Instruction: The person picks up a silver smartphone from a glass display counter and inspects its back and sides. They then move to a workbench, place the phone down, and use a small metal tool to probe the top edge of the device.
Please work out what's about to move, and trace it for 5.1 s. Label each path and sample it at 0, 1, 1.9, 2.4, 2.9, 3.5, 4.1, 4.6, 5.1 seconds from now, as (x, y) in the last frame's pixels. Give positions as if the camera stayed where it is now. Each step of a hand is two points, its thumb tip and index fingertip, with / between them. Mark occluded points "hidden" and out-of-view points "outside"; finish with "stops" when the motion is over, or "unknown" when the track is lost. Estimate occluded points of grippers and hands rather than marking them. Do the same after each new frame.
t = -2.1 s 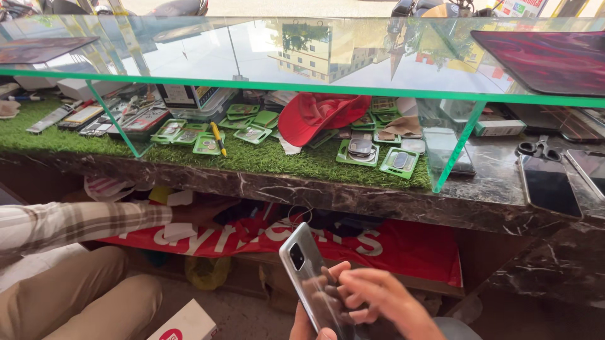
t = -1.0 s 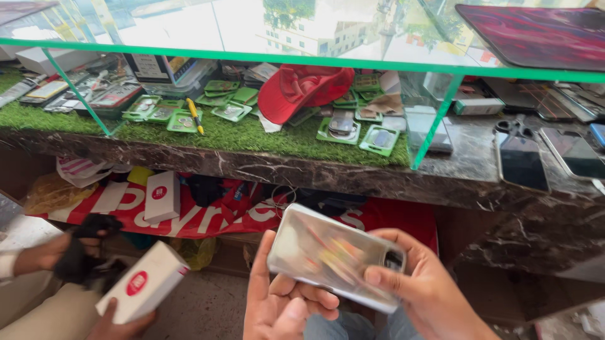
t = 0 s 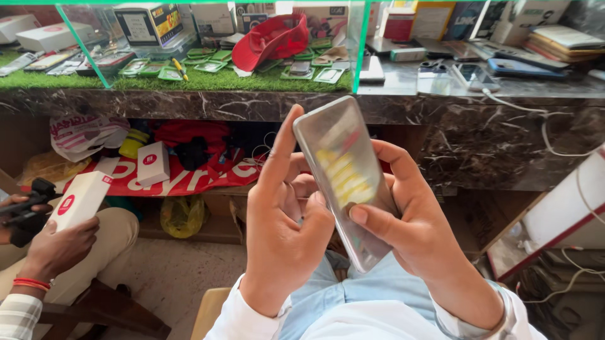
silver smartphone: (345, 179) (348, 194) (345, 203) (346, 209) (347, 208) (349, 212) (337, 213) (343, 178) (304, 160)
left hand: (315, 205)/(291, 110) (314, 196)/(300, 124) (308, 183)/(301, 127) (304, 197)/(304, 135) (307, 202)/(304, 140) (304, 190)/(305, 138) (288, 196)/(287, 141) (343, 208)/(330, 158) (300, 183)/(293, 153)
right hand: (356, 210)/(362, 145) (347, 236)/(372, 130) (344, 225)/(366, 141) (353, 231)/(371, 149) (346, 230)/(372, 145) (348, 232)/(370, 143) (340, 244)/(365, 149) (362, 207)/(375, 147) (350, 207)/(362, 142)

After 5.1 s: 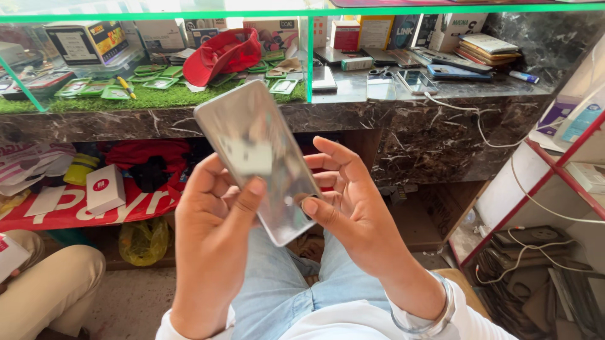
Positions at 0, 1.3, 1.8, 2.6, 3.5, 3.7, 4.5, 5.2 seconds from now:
silver smartphone: (259, 161) (267, 164) (264, 164) (264, 169) (266, 166) (268, 166) (273, 164) (276, 165)
left hand: (256, 184)/(247, 155) (253, 178)/(239, 134) (251, 179)/(236, 133) (253, 184)/(232, 137) (256, 181)/(234, 136) (263, 184)/(235, 137) (262, 178)/(241, 135) (266, 177)/(243, 136)
right hand: (307, 203)/(315, 142) (323, 210)/(304, 168) (320, 213)/(304, 170) (323, 214)/(304, 173) (327, 217)/(308, 171) (326, 207)/(311, 172) (328, 197)/(312, 168) (330, 193)/(315, 170)

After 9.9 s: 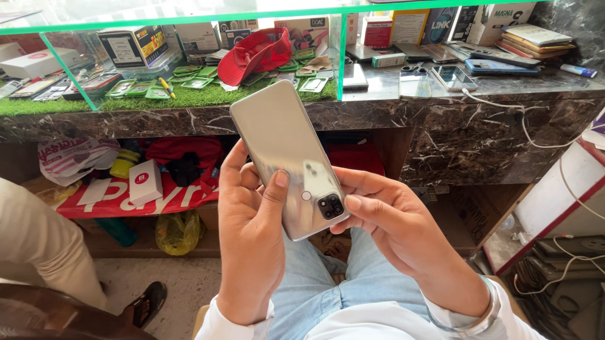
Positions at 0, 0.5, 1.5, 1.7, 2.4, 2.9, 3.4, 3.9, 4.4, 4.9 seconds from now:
silver smartphone: (289, 161) (285, 159) (304, 170) (309, 171) (297, 164) (310, 171) (295, 165) (301, 172) stops
left hand: (281, 173)/(256, 135) (310, 184)/(252, 135) (326, 196)/(268, 148) (328, 196)/(268, 149) (318, 192)/(256, 140) (331, 200)/(271, 147) (312, 188)/(256, 138) (312, 189)/(272, 146) (310, 186)/(270, 140) (317, 189)/(275, 143)
right hand: (355, 200)/(328, 170) (348, 196)/(326, 184) (358, 187)/(347, 194) (358, 181)/(347, 195) (356, 193)/(341, 196) (364, 183)/(356, 200) (351, 196)/(336, 198) (355, 194)/(336, 194) (350, 205)/(331, 191) (351, 197)/(336, 196)

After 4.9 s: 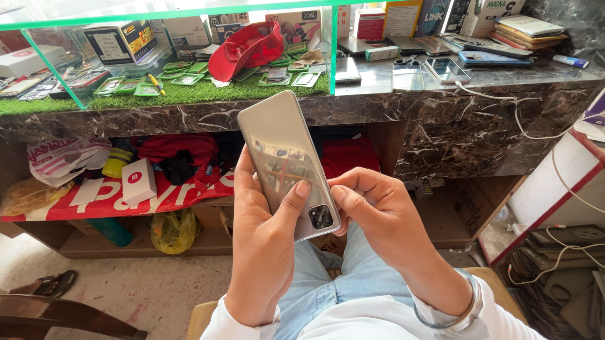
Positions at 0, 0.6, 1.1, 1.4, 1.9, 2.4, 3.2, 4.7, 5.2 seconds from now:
silver smartphone: (288, 166) (291, 166) (291, 169) (294, 170) (298, 170) (295, 165) (291, 172) (300, 175) (285, 171)
left hand: (304, 184)/(262, 137) (307, 186)/(261, 138) (304, 184)/(259, 141) (305, 185)/(264, 142) (311, 188)/(270, 140) (306, 183)/(262, 137) (304, 193)/(259, 143) (314, 194)/(271, 143) (294, 187)/(252, 137)
right hand: (340, 191)/(325, 191) (342, 190)/(328, 192) (342, 196)/(327, 191) (342, 190)/(330, 192) (347, 192)/(336, 193) (350, 198)/(337, 189) (344, 203)/(332, 197) (350, 187)/(341, 200) (341, 196)/(343, 170)

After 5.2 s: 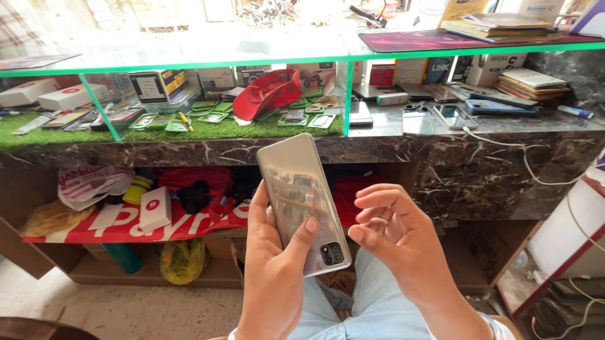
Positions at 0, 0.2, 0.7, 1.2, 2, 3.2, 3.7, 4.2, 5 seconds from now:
silver smartphone: (303, 206) (301, 204) (307, 208) (317, 209) (314, 207) (313, 206) (308, 203) (312, 207) (316, 210)
left hand: (312, 221)/(275, 173) (310, 219)/(272, 175) (317, 225)/(279, 177) (330, 226)/(288, 179) (325, 226)/(284, 179) (323, 224)/(283, 177) (325, 223)/(278, 175) (332, 231)/(276, 183) (336, 233)/(285, 184)
right hand: (355, 231)/(357, 206) (348, 236)/(336, 215) (353, 239)/(342, 221) (364, 227)/(355, 222) (365, 242)/(354, 222) (374, 225)/(357, 220) (361, 237)/(353, 227) (357, 235)/(355, 232) (361, 243)/(365, 244)

